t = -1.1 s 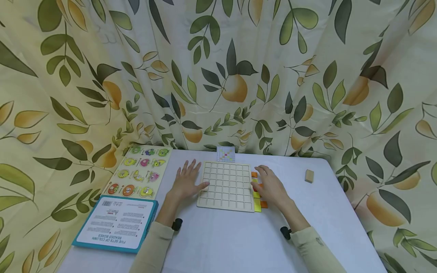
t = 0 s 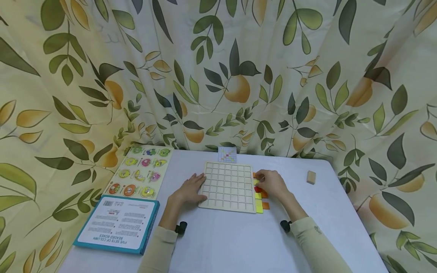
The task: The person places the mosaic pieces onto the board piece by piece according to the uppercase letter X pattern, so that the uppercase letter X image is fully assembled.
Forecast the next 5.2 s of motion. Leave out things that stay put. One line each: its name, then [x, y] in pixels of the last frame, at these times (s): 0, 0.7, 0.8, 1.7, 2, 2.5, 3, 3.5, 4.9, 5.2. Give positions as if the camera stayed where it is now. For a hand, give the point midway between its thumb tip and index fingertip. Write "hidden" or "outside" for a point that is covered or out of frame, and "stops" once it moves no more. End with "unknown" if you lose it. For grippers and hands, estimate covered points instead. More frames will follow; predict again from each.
yellow square tile: [256, 181] [256, 181] [256, 181] [241, 173] [235, 173] [226, 172] [219, 171] [215, 171] stops
right hand: [264, 180] [264, 179] [264, 178] [249, 170] [243, 170] [235, 168] [227, 167] [223, 168] [244, 171] [254, 176]

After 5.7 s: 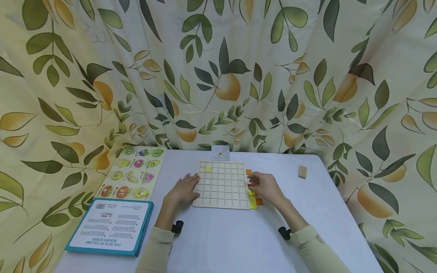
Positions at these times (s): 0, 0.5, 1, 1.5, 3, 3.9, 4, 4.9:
yellow square tile: [251, 193] [251, 193] [252, 192] [252, 192] [234, 178] [218, 175] stops
right hand: [256, 183] [257, 190] [259, 191] [258, 190] [243, 173] [226, 169] [225, 170] [223, 171]

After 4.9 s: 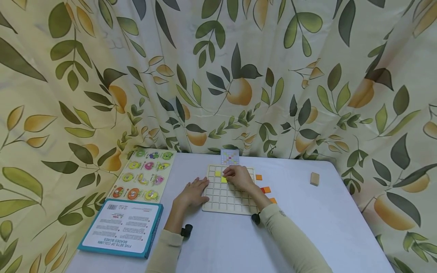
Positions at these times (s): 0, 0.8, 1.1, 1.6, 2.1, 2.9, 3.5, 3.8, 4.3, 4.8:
red square tile: [262, 190] [262, 190] [262, 190] [262, 190] [262, 190] [262, 189] [256, 186] [250, 184] [239, 183] [233, 185]
right hand: [232, 175] [240, 175] [248, 177] [263, 185] [270, 189] [271, 187] [265, 183] [259, 181] [248, 181] [242, 183]

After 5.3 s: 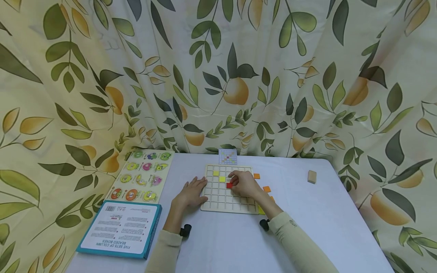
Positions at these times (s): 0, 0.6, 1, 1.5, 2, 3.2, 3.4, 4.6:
yellow square tile: [261, 205] [261, 205] [261, 205] [261, 205] [261, 205] [262, 205] [262, 202] [240, 191]
right hand: [238, 183] [241, 182] [250, 182] [263, 187] [267, 199] [270, 198] [270, 195] [248, 185]

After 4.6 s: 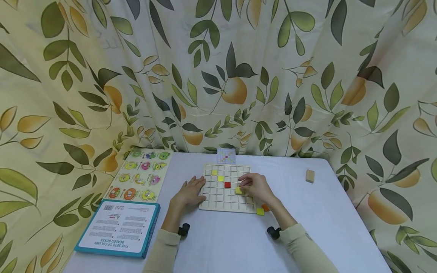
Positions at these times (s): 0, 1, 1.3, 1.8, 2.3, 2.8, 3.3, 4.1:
right hand: [247, 185] [242, 186] [243, 186] [253, 188] [263, 198] [266, 207] stops

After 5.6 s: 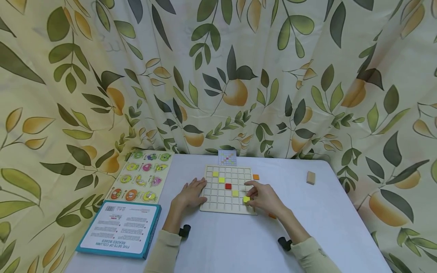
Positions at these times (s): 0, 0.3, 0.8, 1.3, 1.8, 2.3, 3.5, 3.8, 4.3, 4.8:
orange square tile: [272, 216] [272, 216] [272, 216] [272, 216] [272, 216] hidden [269, 202] [263, 194] [255, 186] [248, 181]
right hand: [253, 194] [250, 194] [249, 195] [258, 195] [270, 201] [276, 207] [274, 198] [269, 191] [260, 182] [254, 178]

